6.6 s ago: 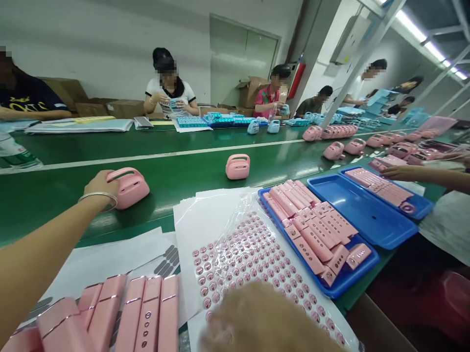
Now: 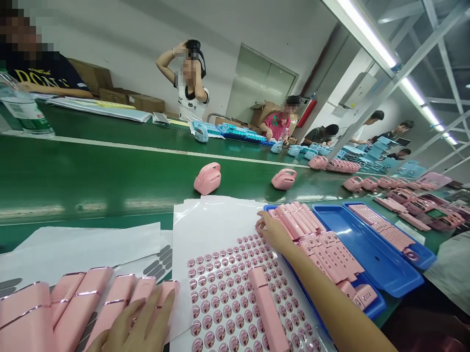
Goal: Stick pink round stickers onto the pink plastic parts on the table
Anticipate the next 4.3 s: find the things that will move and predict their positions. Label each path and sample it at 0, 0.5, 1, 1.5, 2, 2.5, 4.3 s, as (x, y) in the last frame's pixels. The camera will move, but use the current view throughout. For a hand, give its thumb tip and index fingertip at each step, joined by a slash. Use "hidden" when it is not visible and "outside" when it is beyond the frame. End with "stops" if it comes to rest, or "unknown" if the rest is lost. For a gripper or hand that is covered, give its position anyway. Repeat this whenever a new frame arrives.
long pink plastic part: hidden hidden (196, 338) (196, 342) (197, 343) (197, 344) (253, 320)
long pink plastic part: (138, 303) (138, 303) (138, 303) (138, 303) (138, 303) (138, 303) (149, 318)
round pink sticker: hidden hidden (204, 316) (202, 318) (203, 319) (206, 319) (248, 291)
right hand: (254, 224)/(253, 218) (256, 221)/(259, 213) (210, 305)/(218, 274) (214, 305)/(211, 276) (215, 307)/(211, 279) (216, 305)/(211, 285) (243, 241)/(239, 227)

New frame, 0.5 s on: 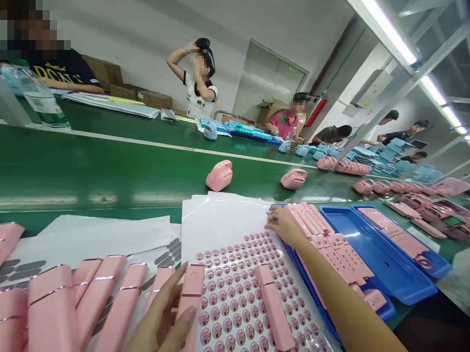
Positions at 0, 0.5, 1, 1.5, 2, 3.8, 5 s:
long pink plastic part: hidden (205, 328) (204, 332) (205, 333) (205, 333) (260, 315) (260, 315)
long pink plastic part: (156, 296) (156, 296) (156, 296) (156, 296) (156, 296) (160, 304) (195, 336)
round pink sticker: hidden (212, 307) (209, 309) (211, 309) (212, 310) (253, 288) (253, 288)
right hand: (263, 219)/(267, 212) (220, 297)/(228, 268) (224, 298)/(222, 270) (225, 300)/(221, 273) (225, 298)/(221, 278) (249, 238)/(246, 225) (216, 294)/(220, 269)

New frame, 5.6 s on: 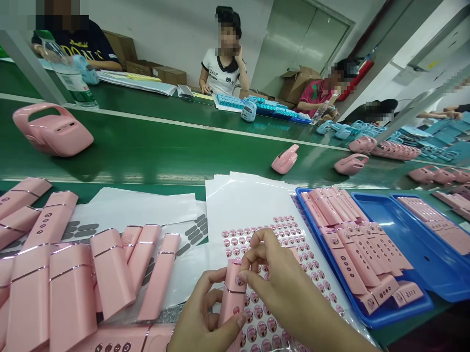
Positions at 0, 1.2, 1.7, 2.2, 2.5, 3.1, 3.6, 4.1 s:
long pink plastic part: (233, 303) (269, 298) (262, 307) stops
long pink plastic part: (159, 276) hidden hidden (220, 286) (223, 291) (229, 296) (230, 298) (232, 300)
round pink sticker: (240, 280) (261, 266) stops
round pink sticker: hidden hidden hidden hidden (281, 216) (239, 273) stops
right hand: (251, 272)/(248, 252) (262, 303)/(263, 271) (281, 221)/(273, 206) (278, 219)/(276, 209) (280, 210)/(288, 205) (244, 263)/(260, 249) (245, 268)/(257, 254) (266, 253)/(267, 250)

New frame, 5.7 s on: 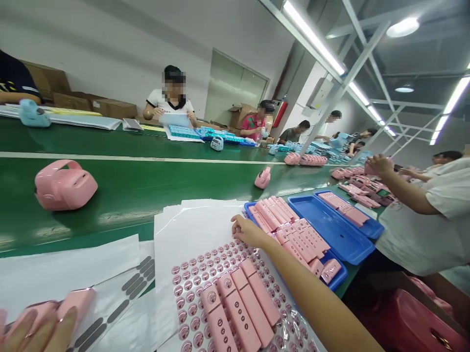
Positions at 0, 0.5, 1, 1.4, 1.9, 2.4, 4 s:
long pink plastic part: hidden hidden (154, 343) (164, 350) outside outside hidden
long pink plastic part: (8, 344) (8, 344) (8, 344) (8, 344) (8, 344) (8, 344) (76, 326)
round pink sticker: hidden hidden (193, 282) (158, 318) (158, 322) (158, 321) hidden
right hand: (229, 231)/(228, 226) (231, 228)/(230, 226) (196, 268)/(213, 248) (169, 303)/(182, 275) (169, 310)/(179, 283) (170, 308)/(177, 287) (216, 252)/(213, 236)

